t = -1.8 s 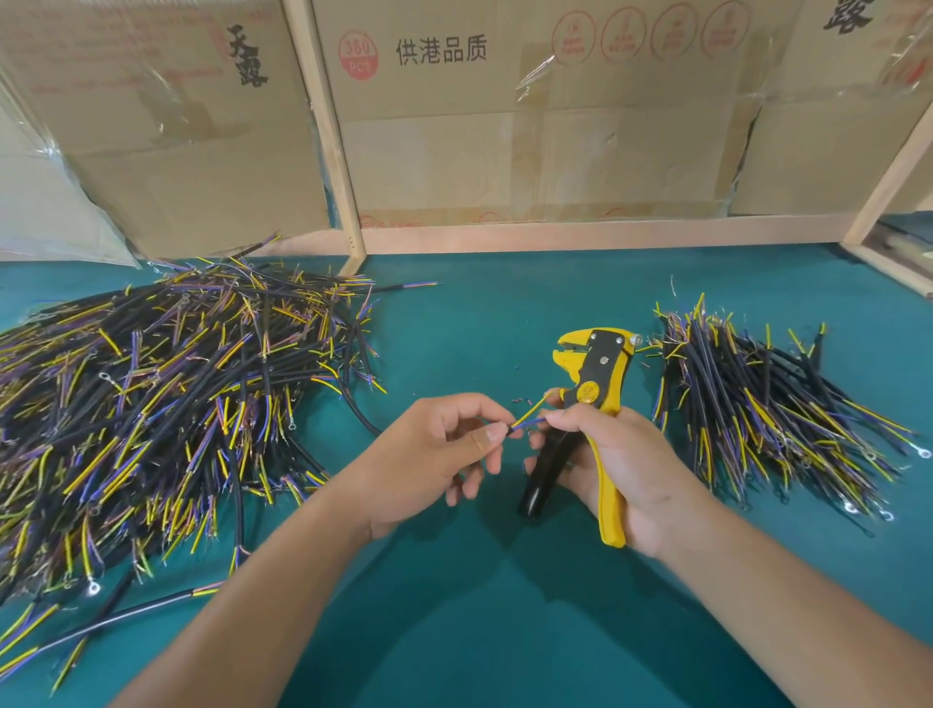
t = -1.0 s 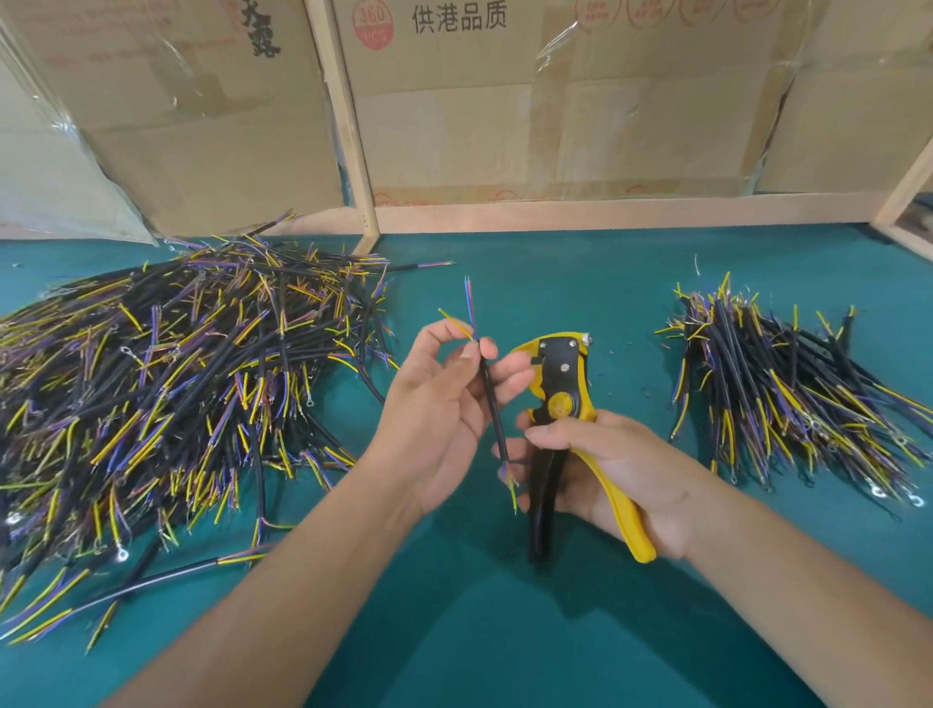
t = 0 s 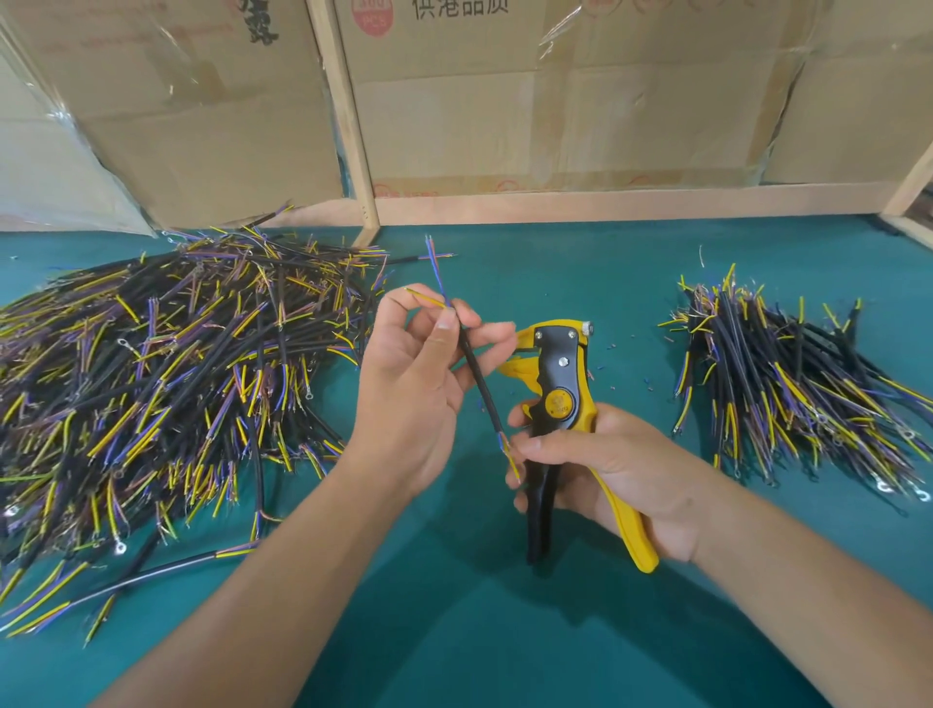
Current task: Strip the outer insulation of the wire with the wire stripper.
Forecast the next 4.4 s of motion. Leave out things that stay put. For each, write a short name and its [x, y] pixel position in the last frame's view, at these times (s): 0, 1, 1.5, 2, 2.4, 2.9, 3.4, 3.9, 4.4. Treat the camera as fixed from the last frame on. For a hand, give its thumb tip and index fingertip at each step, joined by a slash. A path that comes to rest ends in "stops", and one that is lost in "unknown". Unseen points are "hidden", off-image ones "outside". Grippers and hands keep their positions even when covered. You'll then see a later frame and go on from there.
yellow and black wire stripper: [558, 407] [566, 400] [562, 403] [584, 390] [583, 402] [597, 401] [594, 401] [574, 391] [587, 362]
black cable with colored cores: [478, 378] [446, 400] [444, 395] [446, 358] [440, 352] [446, 355] [441, 357] [432, 351] [421, 342]
left hand: [452, 316]/[448, 311] [444, 318]/[441, 331] [458, 325]/[455, 341] [477, 336]/[477, 354] [475, 332]/[478, 347] [481, 335]/[481, 354] [476, 334]/[479, 352] [467, 326]/[466, 347] [453, 321]/[460, 337]
right hand: [516, 450]/[499, 427] [526, 424]/[511, 418] [515, 439]/[508, 422] [542, 419]/[518, 417] [539, 443]/[540, 453] [540, 429]/[561, 455] [549, 428]/[554, 450] [568, 436]/[531, 423] [581, 340]/[531, 348]

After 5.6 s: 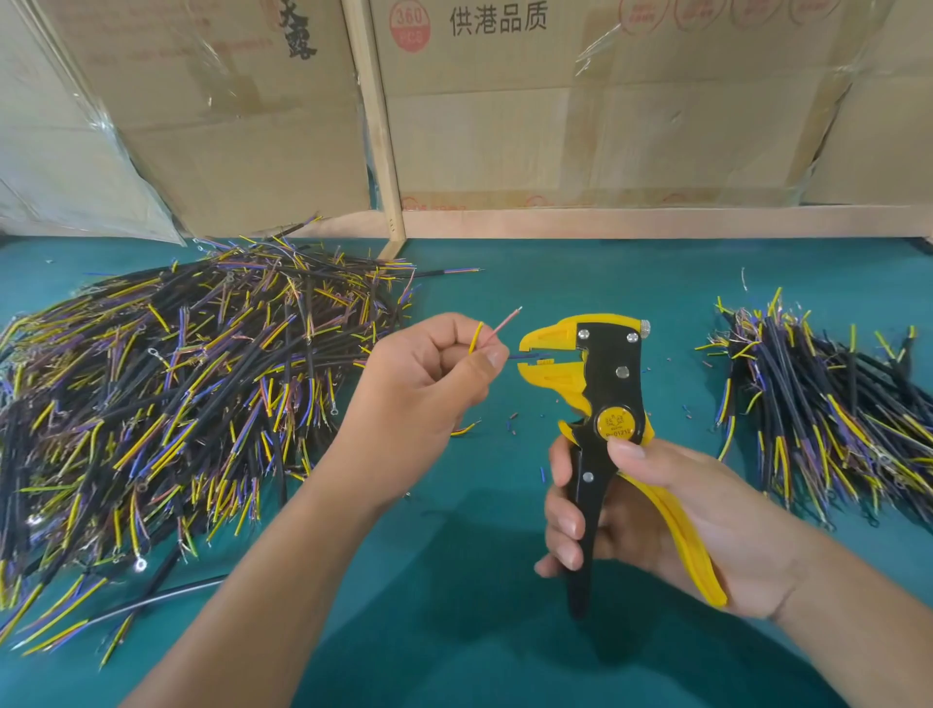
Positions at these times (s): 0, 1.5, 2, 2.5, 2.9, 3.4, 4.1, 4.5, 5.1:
yellow and black wire stripper: [615, 428] [637, 413] [680, 365] [637, 391] [628, 400] [616, 421] [626, 418] [621, 420] [617, 428]
black cable with colored cores: [461, 368] [474, 369] [443, 357] [466, 375] [468, 390] [459, 394] [469, 379] [463, 386] [467, 390]
left hand: [494, 345]/[500, 365] [508, 353]/[510, 373] [467, 342]/[463, 357] [496, 357]/[489, 377] [507, 379]/[488, 388] [498, 383]/[489, 377] [501, 370]/[499, 382] [492, 380]/[499, 385] [502, 383]/[521, 391]
right hand: [590, 449]/[549, 480] [609, 420]/[614, 492] [644, 351]/[630, 412] [607, 421]/[576, 440] [598, 428]/[566, 450] [600, 467]/[565, 480] [586, 453]/[588, 483] [596, 461]/[579, 486] [639, 448]/[613, 470]

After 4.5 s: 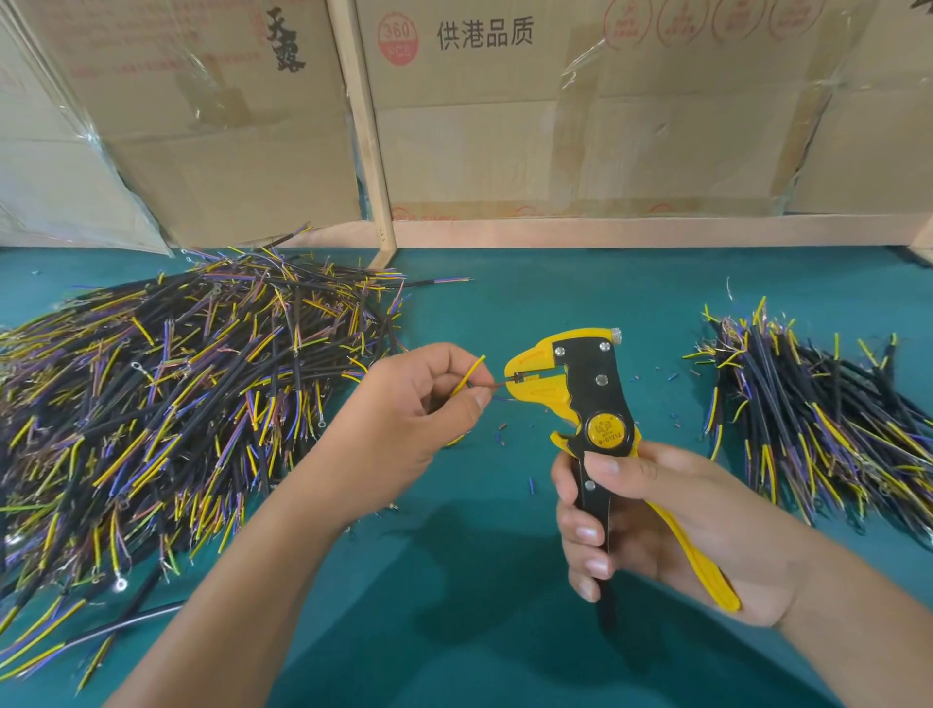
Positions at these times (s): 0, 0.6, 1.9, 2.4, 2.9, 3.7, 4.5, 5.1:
yellow and black wire stripper: [605, 434] [602, 441] [606, 440] [605, 442] [608, 442] [613, 428] [640, 393] [582, 440]
black cable with colored cores: [449, 399] [453, 403] [461, 398] [460, 398] [458, 396] [460, 402] [422, 394] [443, 414]
left hand: [478, 392]/[486, 397] [489, 395]/[506, 403] [485, 390]/[507, 410] [494, 389]/[505, 429] [484, 385]/[506, 408] [487, 397]/[502, 416] [444, 393]/[450, 420] [476, 401]/[478, 442]
right hand: [579, 475]/[564, 500] [623, 461]/[598, 483] [581, 477]/[570, 505] [588, 484]/[571, 507] [590, 483]/[570, 505] [573, 447]/[604, 505] [608, 408]/[599, 450] [551, 456]/[535, 500]

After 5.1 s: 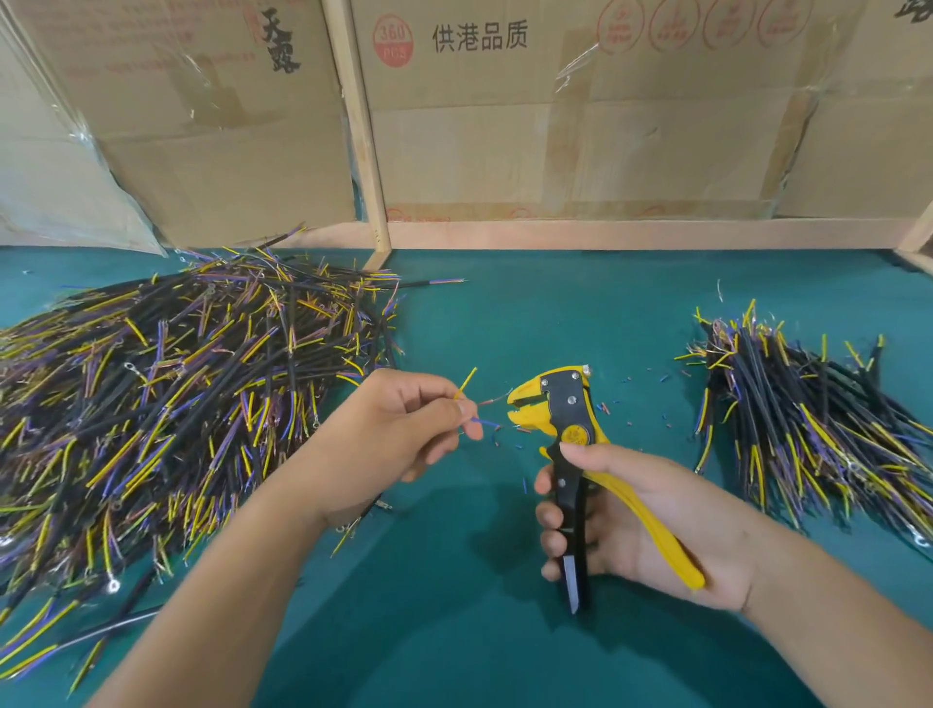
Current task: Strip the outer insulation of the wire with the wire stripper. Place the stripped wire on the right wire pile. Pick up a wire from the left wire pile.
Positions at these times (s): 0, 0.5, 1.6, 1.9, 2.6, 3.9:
yellow and black wire stripper: [574, 441] [571, 445] [576, 459] [577, 460] [569, 445] [567, 445]
black cable with colored cores: [437, 415] [409, 447] [487, 468] [685, 364] hidden hidden
left hand: [470, 402]/[471, 442] [462, 383]/[465, 420] [550, 379]/[563, 421] [706, 274]/[710, 314] [336, 454]/[335, 467] [435, 348]/[466, 336]

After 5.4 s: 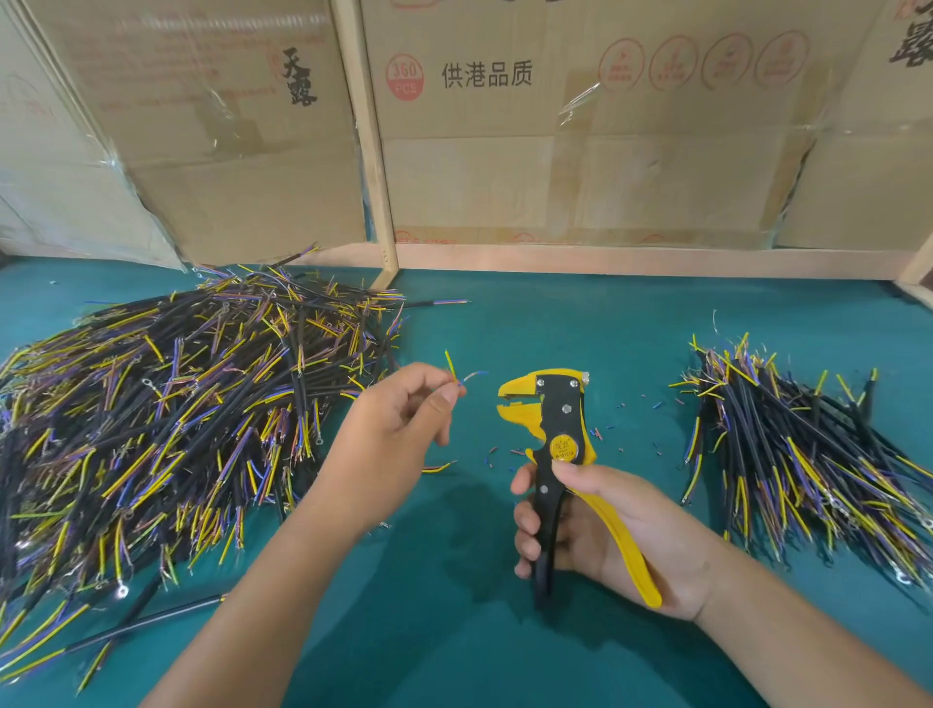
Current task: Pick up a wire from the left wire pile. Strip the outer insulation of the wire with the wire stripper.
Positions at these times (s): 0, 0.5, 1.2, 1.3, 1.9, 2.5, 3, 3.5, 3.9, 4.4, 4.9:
yellow and black wire stripper: [563, 451] [563, 453] [567, 456] [569, 455] [575, 448] [585, 442] [602, 430] [591, 437] [576, 449] [568, 465] [562, 474]
black cable with colored cores: [434, 400] [436, 414] [460, 430] [456, 433] [475, 475] [466, 459] [458, 446] [458, 438] [448, 431] [438, 421] [431, 426]
left hand: [445, 385]/[458, 405] [396, 362]/[414, 363] [422, 375]/[429, 380] [414, 377]/[421, 382] [522, 486]/[518, 488] [503, 459]/[506, 475] [498, 444]/[491, 458] [479, 431]/[477, 440] [478, 415]/[464, 413] [464, 411]/[477, 421] [473, 421]/[472, 439]
right hand: [541, 470]/[508, 492] [535, 478]/[507, 492] [523, 505]/[510, 488] [525, 507]/[512, 488] [530, 502]/[516, 483] [538, 495]/[525, 477] [550, 476]/[536, 456] [545, 479]/[529, 469] [544, 486]/[521, 487] [544, 504]/[521, 515] [539, 514]/[514, 525]

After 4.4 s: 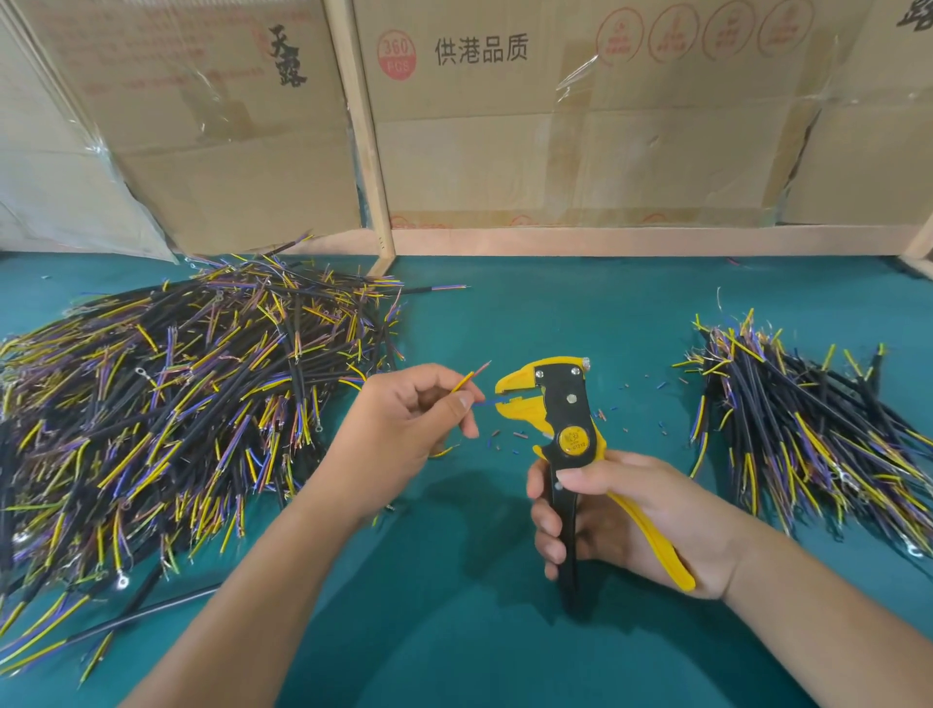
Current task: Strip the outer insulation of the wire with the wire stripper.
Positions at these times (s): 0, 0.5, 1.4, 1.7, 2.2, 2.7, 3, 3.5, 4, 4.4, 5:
yellow and black wire stripper: [573, 444] [567, 453] [573, 453] [579, 448] [572, 453] [574, 454] [577, 453] [584, 437] [598, 419] [579, 431] [574, 435]
black cable with colored cores: [439, 403] [432, 408] [442, 405] [443, 403] [439, 406] [439, 409] [443, 409] [445, 405] [412, 398] [425, 406] [432, 406]
left hand: [465, 392]/[478, 403] [475, 402]/[474, 420] [474, 400]/[482, 422] [476, 402]/[481, 422] [474, 407]/[480, 420] [476, 410]/[477, 424] [471, 411]/[482, 424] [479, 399]/[477, 421] [447, 400]/[446, 423] [453, 383]/[474, 412] [446, 389]/[459, 401]
right hand: [549, 483]/[526, 495] [545, 493]/[518, 506] [544, 493]/[538, 513] [542, 491]/[554, 512] [551, 490]/[532, 515] [544, 494]/[545, 519] [539, 488]/[560, 523] [551, 453]/[576, 501] [554, 442]/[552, 464] [548, 457]/[530, 476] [542, 458]/[523, 477]

